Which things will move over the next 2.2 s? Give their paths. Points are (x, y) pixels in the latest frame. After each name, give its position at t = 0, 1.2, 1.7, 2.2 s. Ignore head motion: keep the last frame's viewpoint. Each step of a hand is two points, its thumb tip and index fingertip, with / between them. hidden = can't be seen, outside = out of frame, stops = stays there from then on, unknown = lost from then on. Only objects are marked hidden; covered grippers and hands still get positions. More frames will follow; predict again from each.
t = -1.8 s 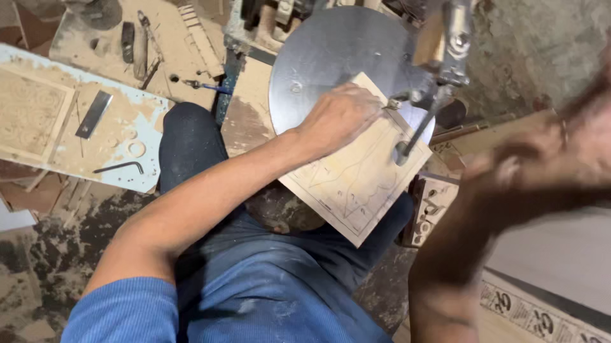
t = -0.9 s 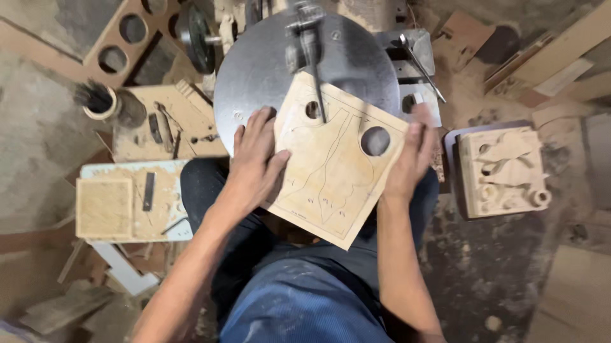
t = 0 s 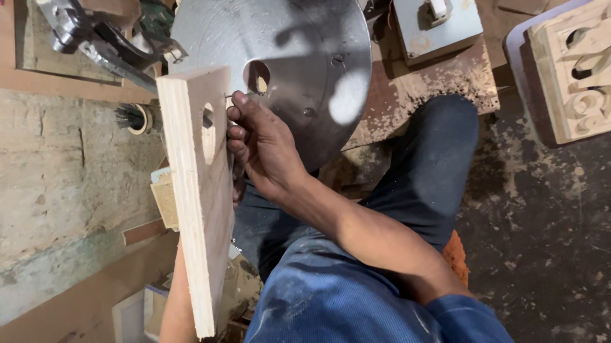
plywood board with drawn pattern and two round holes: (202, 191) (239, 151) (245, 149) (206, 183)
left hand: (211, 165)/(230, 153) (163, 130)/(159, 106) (178, 130)/(172, 109) (198, 110)/(156, 59)
right hand: (246, 98)/(240, 109) (265, 96)/(248, 92) (334, 138)/(343, 90) outside/(33, 49)

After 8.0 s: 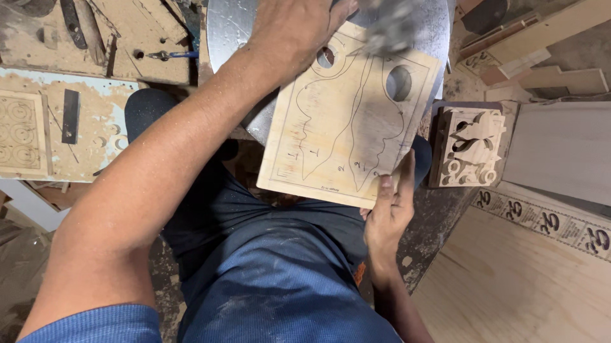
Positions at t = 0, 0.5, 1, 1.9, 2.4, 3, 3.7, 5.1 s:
plywood board with drawn pattern and two round holes: (348, 119) (361, 114) (368, 107) (377, 91) (380, 88) (385, 81) (395, 69) (397, 47)
left hand: (354, 8)/(335, 4) (350, 6)/(335, 14) (350, 12)/outside (345, 12)/outside (342, 12)/outside (339, 15)/outside (335, 11)/outside (333, 31)/outside
right hand: (387, 177)/(409, 149) (412, 163)/(429, 133) (427, 143)/(441, 124) (448, 139)/(445, 137) (454, 131)/(449, 125) (465, 114)/(457, 111) (388, 167)/(429, 144) (428, 128)/(454, 106)

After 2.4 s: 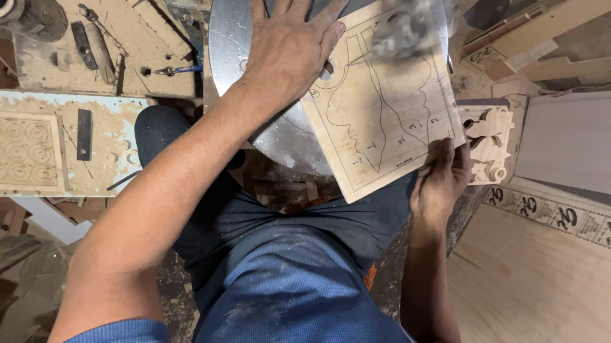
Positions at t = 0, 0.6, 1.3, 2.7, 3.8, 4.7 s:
plywood board with drawn pattern and two round holes: (376, 99) (381, 92) (391, 81) (393, 59) (378, 40) (363, 28)
left hand: (339, 27)/outside (336, 29)/outside (332, 26)/outside (330, 45)/outside (328, 55)/(326, 6) (324, 57)/(319, 8)
right hand: (449, 140)/(444, 134) (459, 124)/(451, 121) (385, 176)/(425, 153) (424, 137)/(448, 116) (428, 118)/(449, 95) (437, 76)/(449, 55)

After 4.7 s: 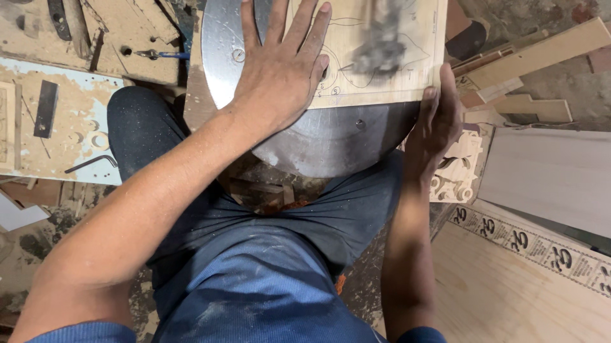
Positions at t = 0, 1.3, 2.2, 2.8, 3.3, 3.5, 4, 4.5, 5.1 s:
plywood board with drawn pattern and two round holes: (366, 33) (343, 26) (307, 30) (292, 28) (283, 23) (280, 22) (274, 19) (257, 25) (260, 32)
left hand: (325, 60)/(324, 9) (314, 126)/(311, 29) (318, 125)/(310, 35) (317, 115)/(315, 43) (319, 111)/(310, 36) (320, 111)/(307, 36) (316, 98)/(306, 31) (332, 35)/outside (329, 37)/outside
right hand: (434, 88)/(446, 67) (328, 96)/(378, 59) (334, 91)/(372, 51) (341, 90)/(366, 61) (331, 97)/(353, 62) (332, 95)/(353, 61) (339, 91)/(352, 63) (337, 85)/(349, 89) (344, 82)/(349, 71)

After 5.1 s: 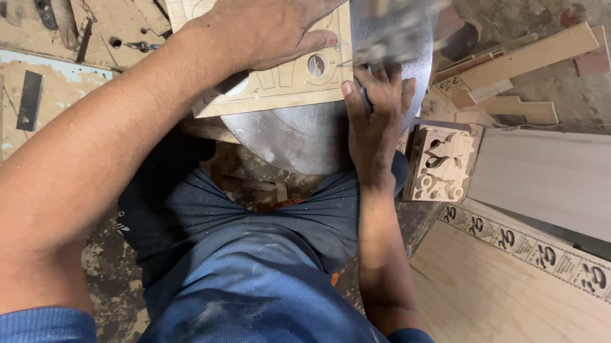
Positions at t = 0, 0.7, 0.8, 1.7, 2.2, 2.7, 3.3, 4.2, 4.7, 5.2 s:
plywood board with drawn pattern and two round holes: (260, 33) (238, 47) (234, 49) (226, 59) (224, 67) (224, 75) (234, 83) (245, 93) (246, 94) (246, 100)
right hand: (348, 89)/(353, 77) (353, 78)/(359, 76) (349, 73)/(362, 67) (321, 109)/(359, 74) (327, 105)/(358, 66) (326, 104)/(351, 68) (328, 99)/(349, 59) (336, 108)/(351, 68) (335, 102)/(346, 81) (323, 143)/(337, 107)

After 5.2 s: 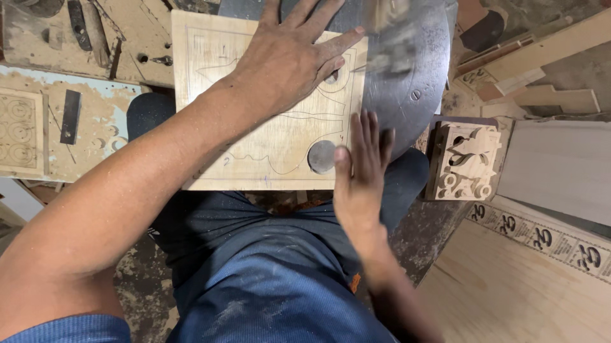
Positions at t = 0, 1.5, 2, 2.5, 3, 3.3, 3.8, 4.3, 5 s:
plywood board with drawn pattern and two round holes: (270, 105) (275, 129) (284, 130) (299, 127) (304, 125) (307, 123) (310, 118) (320, 122) (317, 135)
left hand: (339, 62)/(359, 30) (330, 65)/(346, 24) (327, 66)/(347, 23) (329, 61)/(342, 16) (328, 55)/(338, 10) (327, 53)/(336, 4) (329, 45)/outside (331, 43)/outside (317, 31)/outside
right hand: (344, 144)/(358, 108) (370, 131)/(367, 110) (374, 123)/(375, 104) (382, 113)/(381, 95) (382, 109)/(383, 92) (437, 94)/(436, 74) (408, 77)/(404, 70) (387, 136)/(375, 127) (341, 225)/(322, 208)

